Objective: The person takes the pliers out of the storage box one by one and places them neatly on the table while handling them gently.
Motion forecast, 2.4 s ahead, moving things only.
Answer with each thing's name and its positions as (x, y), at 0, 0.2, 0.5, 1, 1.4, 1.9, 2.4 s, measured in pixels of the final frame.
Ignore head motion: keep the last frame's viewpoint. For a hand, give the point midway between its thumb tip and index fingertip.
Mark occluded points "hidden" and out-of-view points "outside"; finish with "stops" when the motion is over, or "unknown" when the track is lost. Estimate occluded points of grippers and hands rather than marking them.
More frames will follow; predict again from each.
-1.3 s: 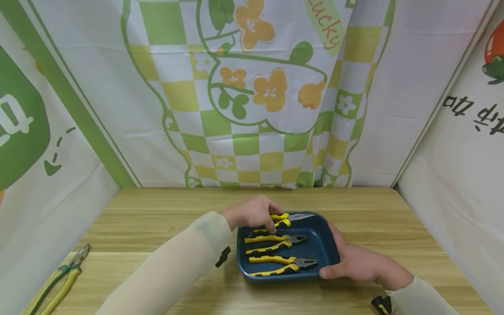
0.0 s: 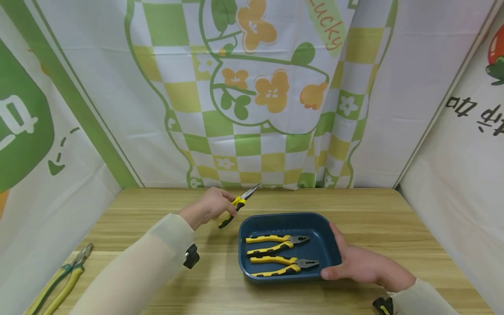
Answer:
yellow and black needle-nose pliers: (237, 204) (226, 209) (212, 217) (200, 223) (201, 225) stops
left hand: (230, 206) (219, 211) (205, 219) (187, 230) (189, 233) (190, 237) (196, 232)

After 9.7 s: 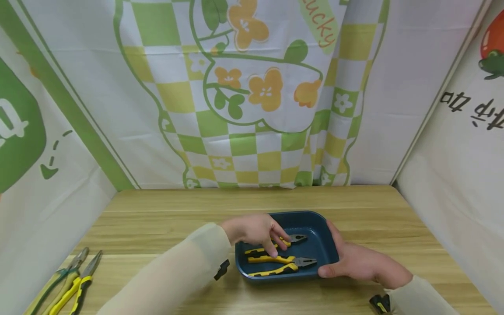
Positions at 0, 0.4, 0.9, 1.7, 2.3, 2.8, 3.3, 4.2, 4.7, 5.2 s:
yellow and black combination pliers: (285, 264) (285, 264) (285, 264) (286, 268) (286, 270) (285, 266) (284, 246) (272, 221) (265, 213) (268, 211)
left hand: (277, 246) (276, 253) (272, 253) (271, 260) (265, 260) (262, 254) (260, 240) (248, 221) (247, 224) (252, 222)

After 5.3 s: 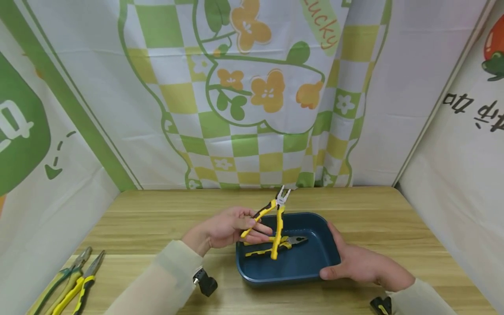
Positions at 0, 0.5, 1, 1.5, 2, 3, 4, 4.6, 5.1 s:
yellow and black combination pliers: (273, 214) (278, 215) (261, 185) (253, 182) (250, 185) (230, 189) (204, 207) (175, 233) (170, 254)
left hand: (253, 221) (255, 222) (245, 203) (247, 202) (245, 197) (231, 189) (207, 203) (179, 239) (165, 252)

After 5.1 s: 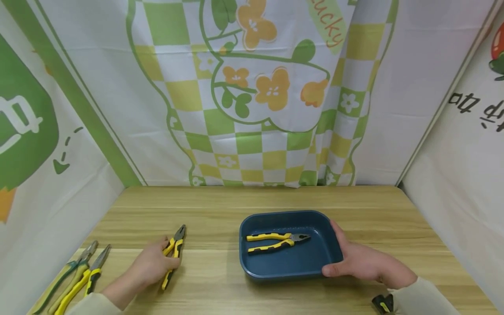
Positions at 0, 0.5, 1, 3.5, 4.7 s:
yellow and black combination pliers: (174, 249) (174, 250) (173, 250) (123, 255) (122, 263)
left hand: (169, 247) (169, 250) (170, 261) (146, 267) (268, 223)

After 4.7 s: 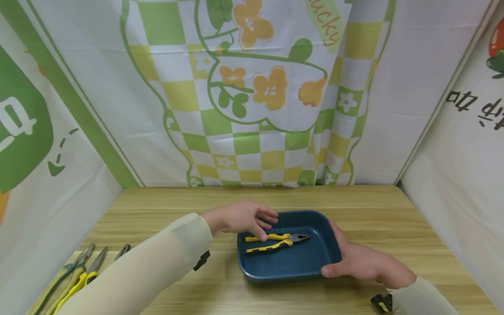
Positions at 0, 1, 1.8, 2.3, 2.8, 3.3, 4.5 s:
yellow and black combination pliers: (280, 240) (281, 242) (290, 250) (293, 254) stops
left hand: (266, 224) (268, 238) (278, 247) (290, 232) (282, 244) (279, 249) (278, 252)

